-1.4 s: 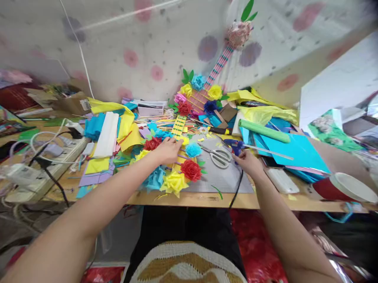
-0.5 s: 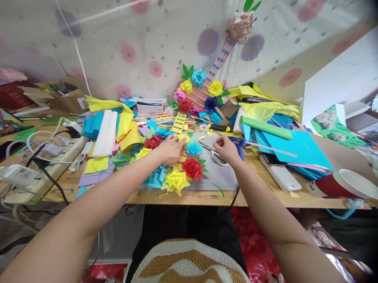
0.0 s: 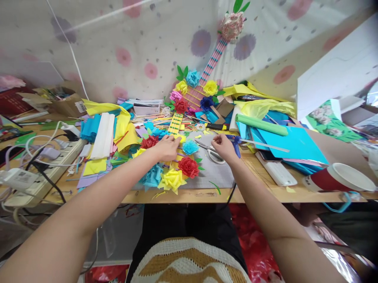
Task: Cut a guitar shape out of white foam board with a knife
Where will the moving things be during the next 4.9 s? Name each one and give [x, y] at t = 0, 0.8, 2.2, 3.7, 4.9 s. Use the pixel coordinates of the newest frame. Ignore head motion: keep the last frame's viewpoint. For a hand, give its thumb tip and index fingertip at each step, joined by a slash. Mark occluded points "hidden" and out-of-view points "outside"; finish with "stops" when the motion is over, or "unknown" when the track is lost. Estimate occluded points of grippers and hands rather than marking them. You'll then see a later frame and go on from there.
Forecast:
yellow paper guitar with flowers: [171, 147] [171, 147] [170, 148] [176, 138] [198, 91]
left hand: [177, 156]/[181, 140] [170, 151]/[183, 138] [151, 130]/[151, 123] [139, 119]/[137, 121] [163, 138]/[158, 133]
right hand: [213, 143]/[214, 141] [213, 144]/[213, 142] [197, 156]/[197, 147] [200, 155]/[203, 143] [211, 111]/[220, 104]

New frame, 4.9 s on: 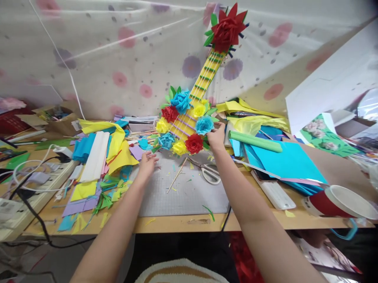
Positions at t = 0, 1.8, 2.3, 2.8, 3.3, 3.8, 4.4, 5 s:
yellow paper guitar with flowers: [190, 112] [168, 152] [169, 153] [163, 161] [172, 146] [167, 160] [178, 145] [175, 121]
left hand: [156, 158]/[151, 153] [132, 180]/[127, 171] [134, 155]/[129, 152] [137, 154]/[123, 148] [132, 142]/[127, 135] [139, 160]/[140, 155] [152, 162]/[155, 150] [158, 147]/[156, 141]
right hand: [203, 131]/[212, 123] [187, 167]/[192, 158] [186, 168]/[192, 160] [180, 176]/[187, 169] [193, 159]/[198, 155] [195, 180]/[197, 172] [202, 161]/[209, 153] [200, 135]/[205, 129]

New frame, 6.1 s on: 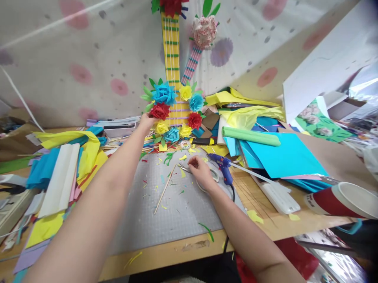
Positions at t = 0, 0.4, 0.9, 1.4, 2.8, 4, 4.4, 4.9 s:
white-handled scissors: [206, 177] [206, 177] [198, 177] [200, 174] [198, 170] [204, 174] stops
thin wooden stick: [165, 189] [165, 189] [159, 199] hidden [127, 175] hidden hidden hidden
left hand: [161, 119]/[159, 114] [165, 119]/[162, 116] [174, 171]/[177, 165] [177, 188]/[181, 179] [155, 181]/[156, 167] [109, 163]/[115, 157] [121, 160]/[125, 152] [150, 187]/[149, 174]
right hand: [191, 167]/[189, 164] [190, 168]/[187, 166] [204, 176]/[201, 170] [201, 182]/[206, 174] [199, 176]/[205, 171] [121, 202]/[128, 184] [126, 203]/[122, 188] [185, 164]/[183, 163]

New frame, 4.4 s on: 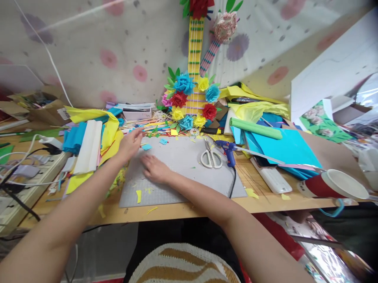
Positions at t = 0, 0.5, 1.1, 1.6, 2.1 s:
left hand: [142, 133]/[144, 128] [162, 162]/[161, 152] [175, 153]/[175, 144] [164, 153]/[162, 144] [149, 149]/[147, 151]
right hand: [144, 170]/[140, 159] [198, 140]/[195, 140] [220, 139]/[224, 140] [220, 137]/[218, 137] [216, 141]/[214, 141]

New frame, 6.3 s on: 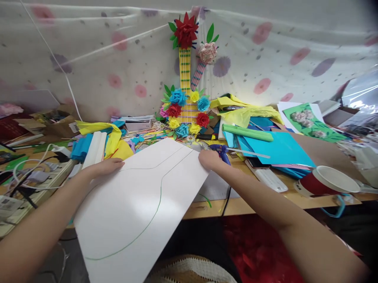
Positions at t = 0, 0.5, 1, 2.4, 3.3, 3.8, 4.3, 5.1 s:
white foam board: [142, 200] [141, 192] [140, 192] [145, 197] [152, 184] [152, 185] [150, 182] [150, 182]
white-handled scissors: hidden hidden [203, 149] [198, 156] [162, 142] stops
yellow crepe paper sheet: [120, 151] [112, 142] stops
left hand: [128, 164]/[125, 162] [123, 152]/[115, 151] [122, 151]/[120, 152] [170, 167]/[166, 156] [178, 166]/[178, 154] [178, 163]/[177, 154] [169, 150]/[171, 149] [169, 151]/[171, 150]
right hand: [204, 157]/[202, 156] [199, 159]/[198, 157] [200, 162]/[198, 159] [202, 156]/[199, 150] [166, 142]/[163, 142] [176, 142]/[175, 142] [201, 138]/[202, 137] [202, 140]/[201, 135]

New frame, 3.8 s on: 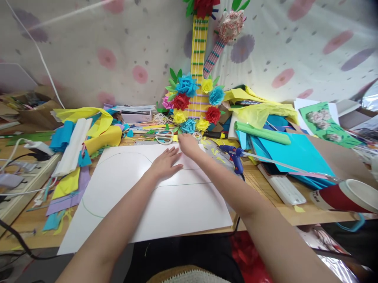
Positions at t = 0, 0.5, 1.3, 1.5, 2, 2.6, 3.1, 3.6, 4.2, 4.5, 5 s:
white foam board: [154, 191] [152, 190] [152, 190] [152, 190] [152, 190] [152, 190] [152, 190] [152, 190] [152, 191] [146, 185] [146, 185]
yellow and black utility knife: [214, 135] [211, 135] [205, 135] [208, 132] [197, 128] [176, 166] [176, 169] [177, 170] [183, 162] [182, 158] [179, 161]
left hand: [183, 166]/[182, 154] [174, 151]/[175, 149] [174, 152]/[175, 149] [182, 150]/[185, 145] [160, 140]/[167, 131] [152, 158]/[153, 151] [152, 158]/[153, 152] [153, 158]/[154, 152] [153, 158]/[154, 151] [151, 154]/[153, 147] [150, 154]/[152, 147]
right hand: [181, 140]/[179, 139] [208, 136]/[209, 134] [209, 138]/[208, 132] [213, 137]/[212, 133] [201, 136]/[199, 128] [178, 170]/[178, 165] [178, 173]/[179, 169] [179, 173]/[180, 170] [181, 168]/[183, 156] [181, 163]/[182, 153] [177, 166]/[181, 162]

